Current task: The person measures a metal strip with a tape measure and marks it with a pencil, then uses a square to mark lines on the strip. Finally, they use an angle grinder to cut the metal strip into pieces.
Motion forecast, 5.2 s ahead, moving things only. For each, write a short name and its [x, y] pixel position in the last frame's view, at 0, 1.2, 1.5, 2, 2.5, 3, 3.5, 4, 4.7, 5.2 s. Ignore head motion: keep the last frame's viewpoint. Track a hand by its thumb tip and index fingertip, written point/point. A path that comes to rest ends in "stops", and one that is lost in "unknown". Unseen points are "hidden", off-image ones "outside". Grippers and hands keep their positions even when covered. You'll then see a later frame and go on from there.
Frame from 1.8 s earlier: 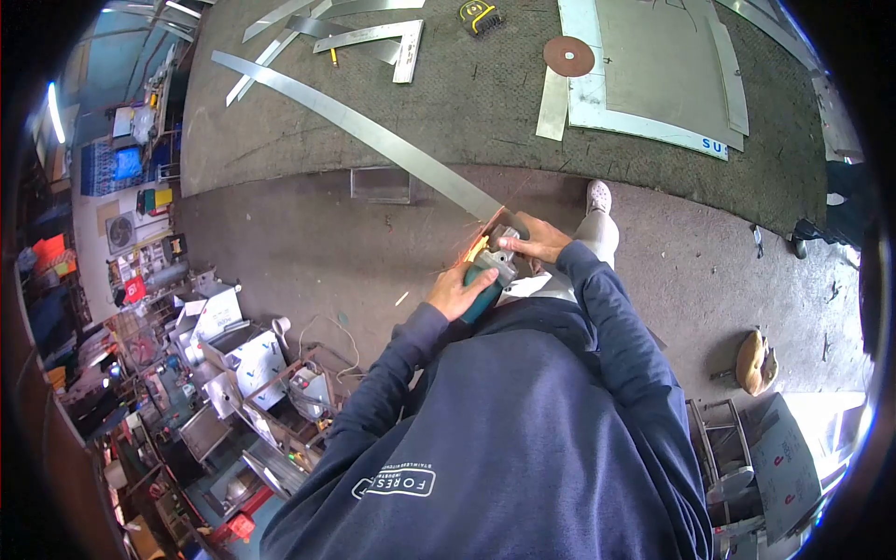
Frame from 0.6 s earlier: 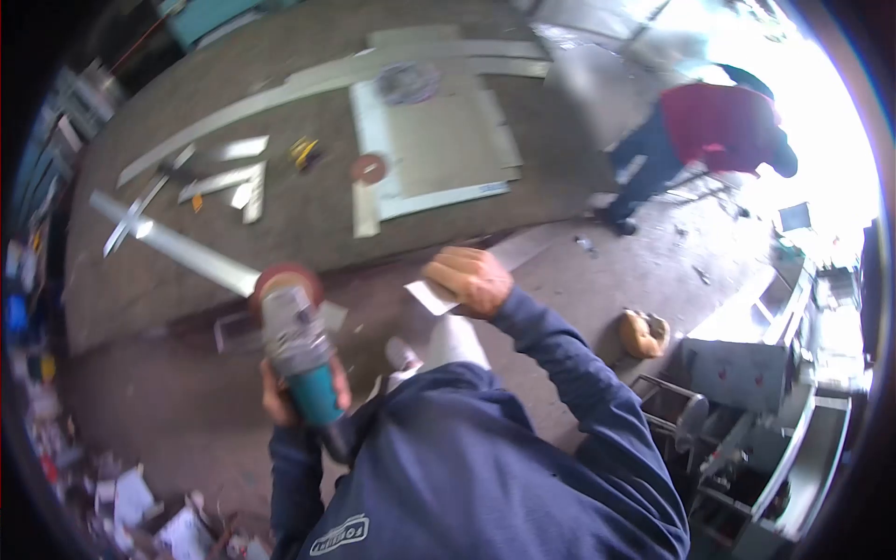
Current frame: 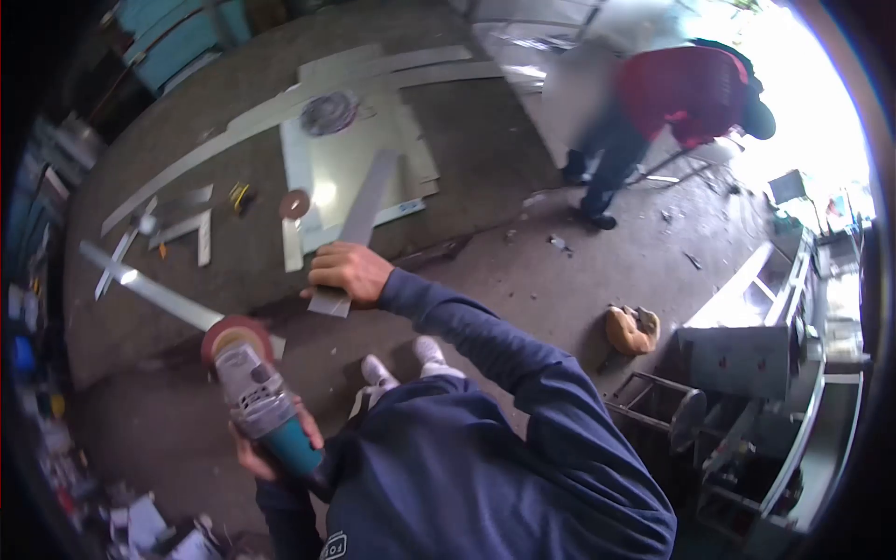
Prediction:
teal angle grinder: [263, 403] [337, 425] [338, 421] [352, 428] [355, 414] [274, 462] [254, 531] [209, 524] [207, 496] [200, 495]
long steel strip: [171, 301] [171, 301] [171, 301] [171, 301] [171, 301] [171, 301] [171, 301] [192, 301] [151, 380] [153, 384]
short steel strip piece: [360, 227] [385, 247] [385, 239] [366, 225] [368, 222] [360, 254] [171, 168] [126, 225] stops
left hand: [230, 418]/[294, 394] [288, 434]/[358, 411] [286, 442]/[359, 414] [311, 477]/[363, 418] [323, 446]/[367, 406] [248, 481]/[269, 442] [251, 554]/[244, 516] [205, 543]/[205, 509] [203, 522]/[214, 489] [195, 517]/[206, 486]
right hand: [314, 290]/[321, 277] [347, 326]/[354, 315] [353, 321]/[347, 306] [349, 313]/[327, 290] [359, 329]/[325, 306] [313, 326]/[304, 312] [119, 281]/[95, 268] [243, 349]/[254, 314] [154, 426]/[148, 430] [155, 431]/[149, 431]

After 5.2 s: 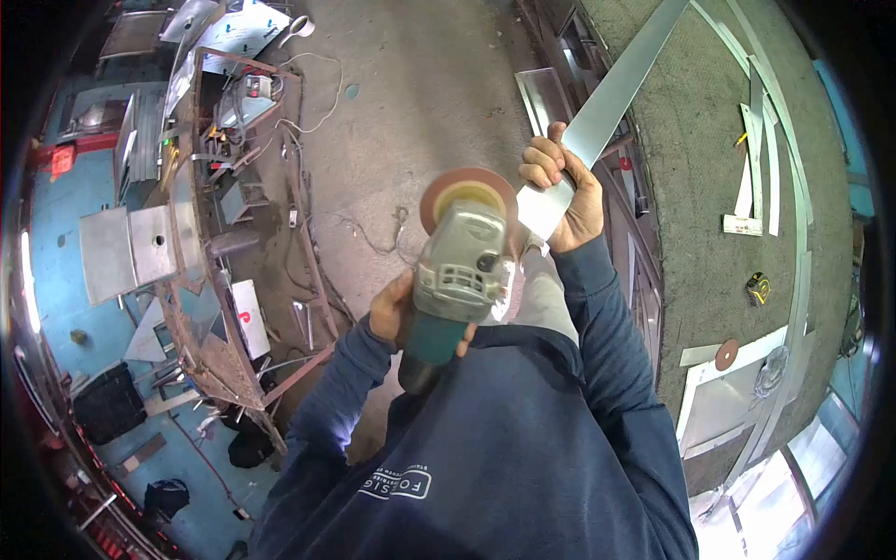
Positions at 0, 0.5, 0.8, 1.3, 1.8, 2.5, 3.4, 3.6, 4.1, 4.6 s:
teal angle grinder: [455, 280] [421, 271] [506, 317] [465, 262] [489, 313] [458, 335] [403, 272] [428, 259] [566, 140] [603, 96]
long steel strip: [609, 105] [626, 100] [642, 104] [651, 108] [630, 99] [666, 118] [693, 170] [684, 181] [662, 165] [645, 116]
left hand: [398, 268]/[469, 275] [360, 270]/[429, 267] [452, 313]/[499, 302] [416, 253]/[478, 247] [441, 281]/[506, 325] [443, 363]/[459, 313] [395, 253]/[413, 258] [418, 231]/[441, 245] [569, 110]/[560, 146] [612, 73]/[592, 110]
right hand: [563, 143]/[563, 123] [584, 153]/[587, 135] [603, 166]/[610, 149] [621, 179]/[625, 165] [580, 169]/[586, 155] [594, 154]/[561, 172] [623, 321]/[648, 330] [627, 320]/[647, 325] [634, 295]/[623, 315] [632, 220]/[600, 222]

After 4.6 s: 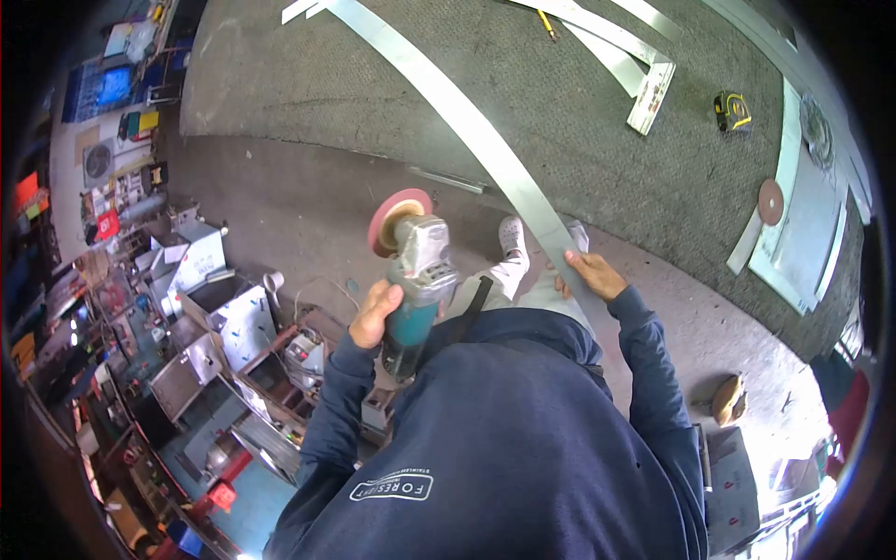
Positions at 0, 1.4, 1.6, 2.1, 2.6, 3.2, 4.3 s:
teal angle grinder: [416, 280] [434, 284] [436, 281] [440, 276] [442, 273] [449, 279] [452, 272]
long steel strip: [479, 134] [434, 153] [435, 151] [433, 144] [434, 138] [434, 142] [429, 135]
left hand: [391, 280]/[430, 280] [445, 291]/[422, 269] [445, 288]/[424, 269] [446, 287]/[424, 266] [448, 285]/[428, 263] [460, 284]/[451, 251] [461, 274]/[450, 253]
right hand: [568, 249]/[555, 270] [478, 266]/[490, 251] [479, 267]/[490, 251] [480, 263]/[492, 241] [482, 259]/[494, 241] [483, 256]/[492, 244] [486, 249]/[493, 255]

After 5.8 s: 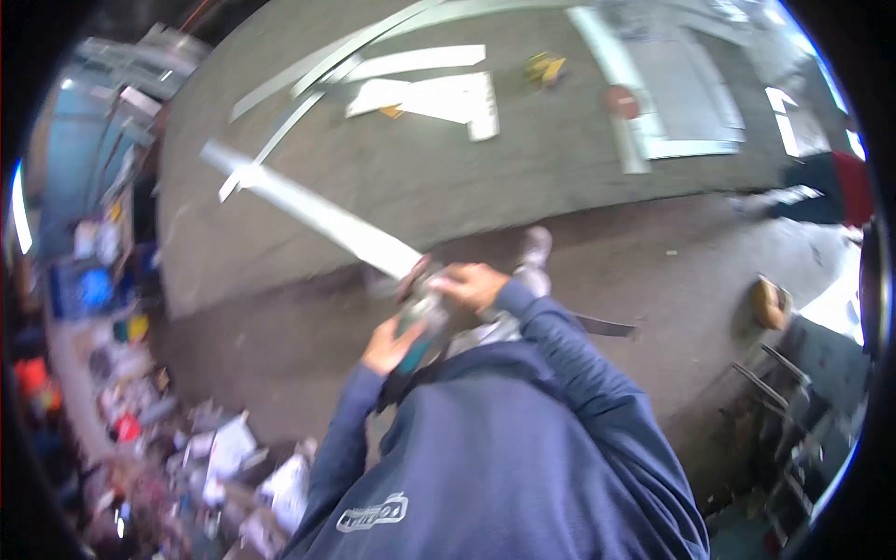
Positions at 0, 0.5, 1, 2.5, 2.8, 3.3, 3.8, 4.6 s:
teal angle grinder: [417, 325] [356, 349] [446, 409] [512, 427] [530, 428] [475, 424] [523, 434] [447, 426]
short steel strip piece: [581, 322] [538, 161] [537, 192] [569, 182] [567, 186] [575, 200] [556, 184] [561, 194]
left hand: [421, 318]/[418, 310] [307, 347]/[379, 335] [393, 431]/[479, 408] [462, 443]/[545, 415] [480, 442]/[561, 414] [414, 449]/[492, 399] [474, 483]/[525, 411] [394, 443]/[450, 398]
right hand: [438, 280]/[448, 279] [462, 261]/[454, 232] [484, 279]/[477, 267] [546, 309]/[545, 281] [540, 298]/[537, 278] [552, 296]/[543, 282] [537, 292]/[515, 271] [530, 304]/[502, 290]

